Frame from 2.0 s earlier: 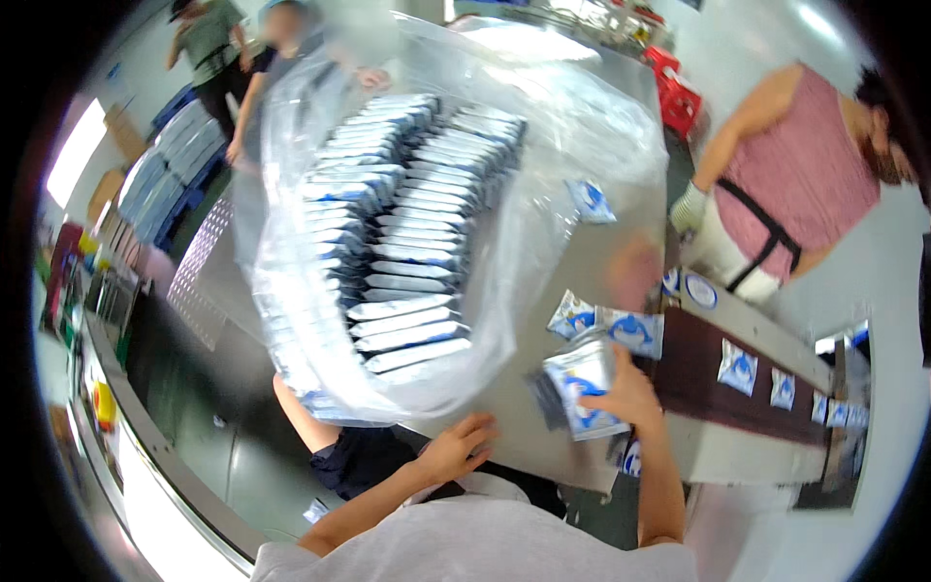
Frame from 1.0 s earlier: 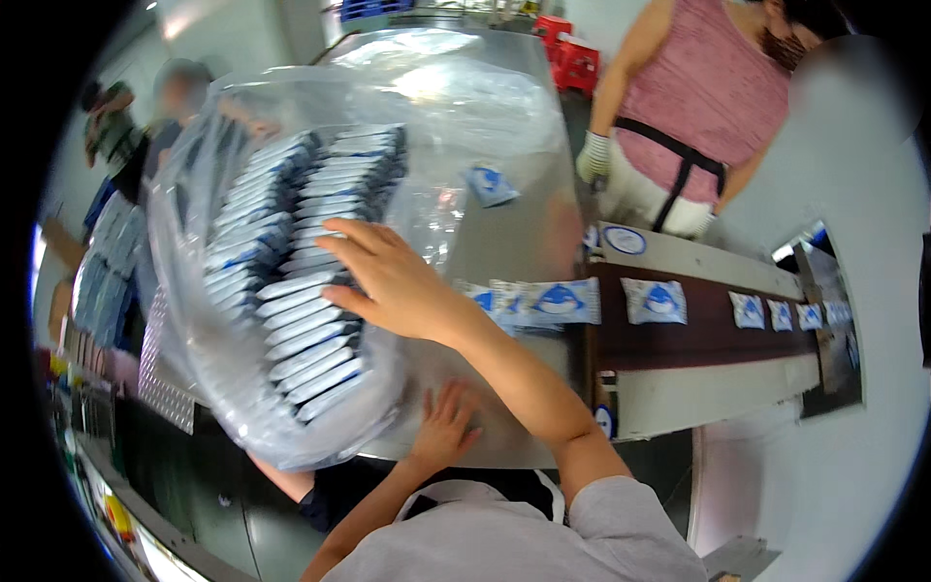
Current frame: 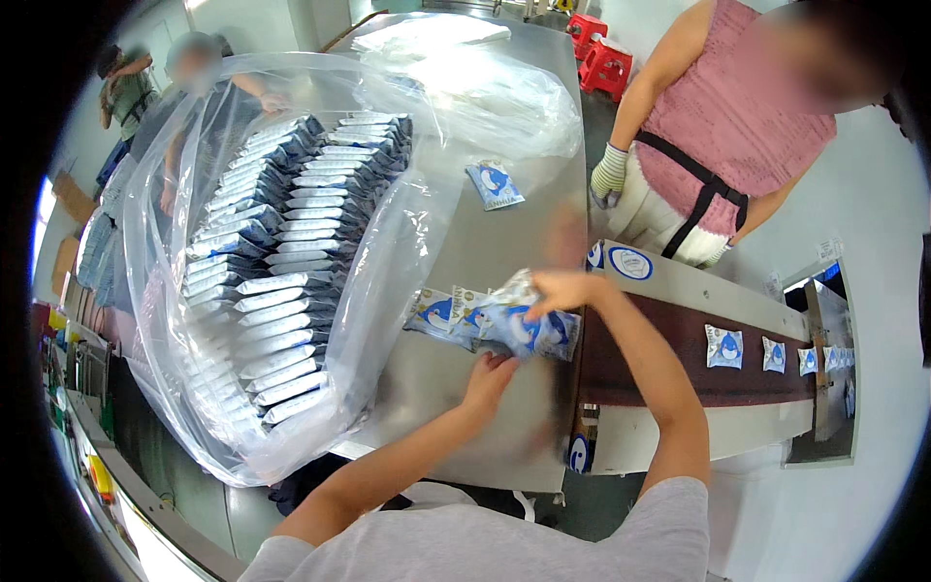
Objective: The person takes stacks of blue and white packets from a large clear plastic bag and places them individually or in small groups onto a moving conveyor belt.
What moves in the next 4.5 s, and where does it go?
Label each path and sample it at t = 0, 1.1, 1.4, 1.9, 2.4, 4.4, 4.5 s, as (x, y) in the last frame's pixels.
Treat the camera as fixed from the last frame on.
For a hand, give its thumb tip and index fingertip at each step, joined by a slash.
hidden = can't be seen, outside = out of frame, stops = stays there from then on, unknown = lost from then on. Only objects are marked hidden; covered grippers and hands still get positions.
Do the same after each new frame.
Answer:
stack of blue and white packets: (509, 317) (462, 343) (475, 400) (467, 407) (369, 180) hidden hidden
stack of blue and white packets: hidden hidden hidden (515, 319) (515, 319) (481, 310) (475, 309)
left hand: (509, 360)/(499, 347) (457, 358)/(418, 331) (470, 438)/(441, 350) (470, 451)/(436, 356) (413, 438)/(411, 412) (475, 312)/(460, 305) (468, 307)/(456, 302)
right hand: (531, 328)/(525, 293) (455, 376)/(484, 337) (460, 435)/(487, 365) (459, 442)/(475, 374) (390, 238)/(405, 139) (487, 332)/(479, 295) (480, 328)/(473, 300)

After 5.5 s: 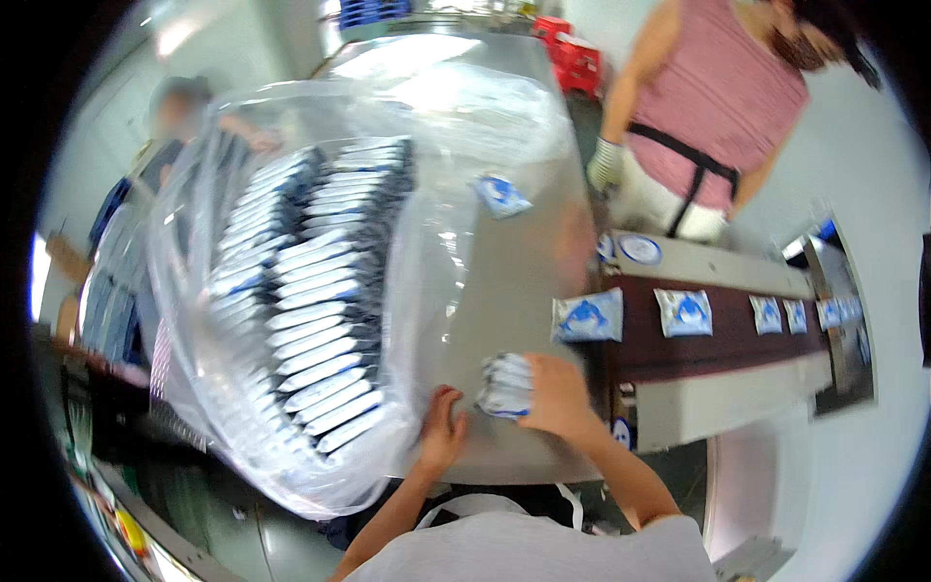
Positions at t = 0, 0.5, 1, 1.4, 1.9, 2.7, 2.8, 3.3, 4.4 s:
stack of blue and white packets: (508, 386) (334, 136) (327, 217) hidden hidden hidden hidden hidden hidden
stack of blue and white packets: hidden hidden hidden hidden (768, 319) (660, 288) (579, 296) (516, 326) (493, 360)
left hand: (460, 412)/(459, 396) (481, 415)/(476, 397) (476, 417)/(472, 398) (465, 415)/(463, 399) (462, 416)/(461, 400) (510, 418)/(507, 403) (540, 375)/(529, 361) (514, 322)/(509, 318) (502, 380)/(457, 351)
right hand: (526, 411)/(538, 353) (372, 176)/(372, 99) (290, 233)/(313, 182) (564, 283)/(558, 258) (740, 315)/(738, 292) (663, 294)/(665, 272) (594, 307)/(583, 277) (537, 340)/(512, 313) (486, 392)/(516, 333)

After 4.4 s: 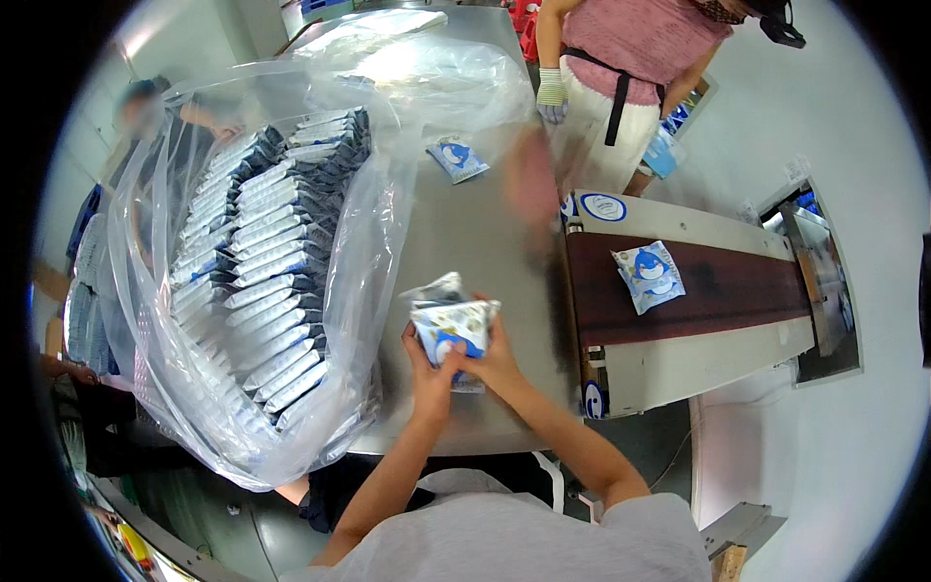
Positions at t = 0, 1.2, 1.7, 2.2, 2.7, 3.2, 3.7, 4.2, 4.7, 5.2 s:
stack of blue and white packets: (451, 326) (468, 375) (491, 338) (313, 108) (294, 153) hidden hidden hidden hidden hidden
blue and white packet: hidden (460, 288) (460, 288) (460, 288) (460, 288) (460, 288) (457, 291) (502, 238) (493, 302) hidden
blue and white packet: hidden (598, 237) (598, 237) (598, 237) (598, 237) (598, 237) (598, 237) (492, 263) (474, 311) hidden
left hand: (458, 345)/(414, 319) (473, 408)/(446, 348) (448, 402)/(437, 373) (346, 389)/(327, 365) (326, 399)/(305, 374) (421, 421)/(421, 402) (387, 470)/(383, 460) (386, 471)/(377, 463) (389, 469)/(378, 465) (346, 474)/(324, 469)
right hand: (444, 358)/(474, 297) (470, 418)/(467, 345) (505, 365)/(512, 302) (333, 130)/(331, 67) (255, 172)/(287, 127) (443, 244)/(452, 244) (462, 332)/(461, 299) (515, 269)/(519, 229) (518, 319)/(496, 269) (450, 169)/(473, 133)

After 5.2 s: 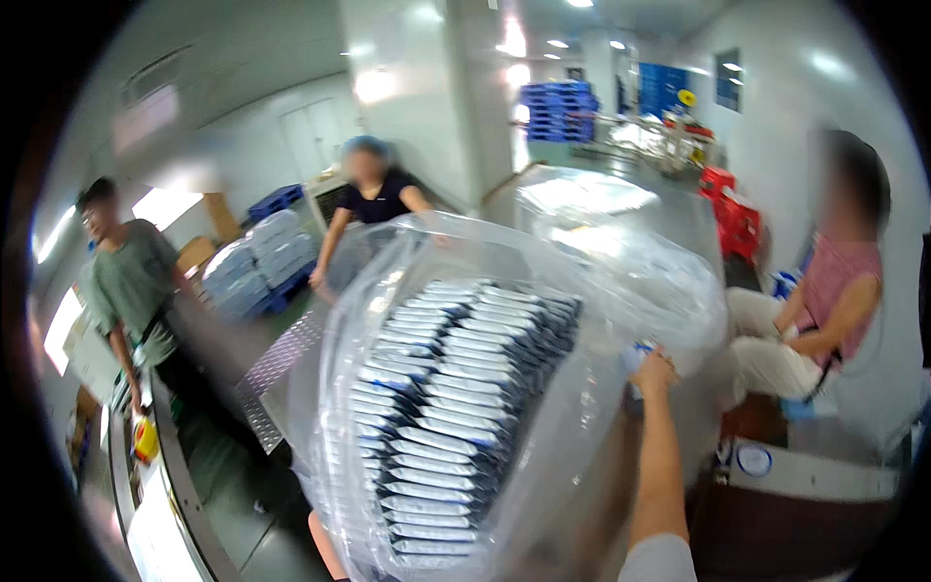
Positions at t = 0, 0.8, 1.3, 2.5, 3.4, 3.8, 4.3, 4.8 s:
left hand: (406, 580)/(389, 565) (351, 507)/(343, 511) (352, 531)/(340, 528) (289, 511)/(302, 521) (292, 519)/(304, 527) (294, 519)/(305, 527) (313, 519)/(322, 528) (330, 500)/(327, 504)
right hand: (637, 377)/(666, 348) (658, 382)/(669, 337) (662, 370)/(672, 300) (499, 507)/(509, 470) (424, 575)/(427, 557) (425, 573)/(428, 556) (431, 553)/(434, 538) (619, 454)/(635, 435)

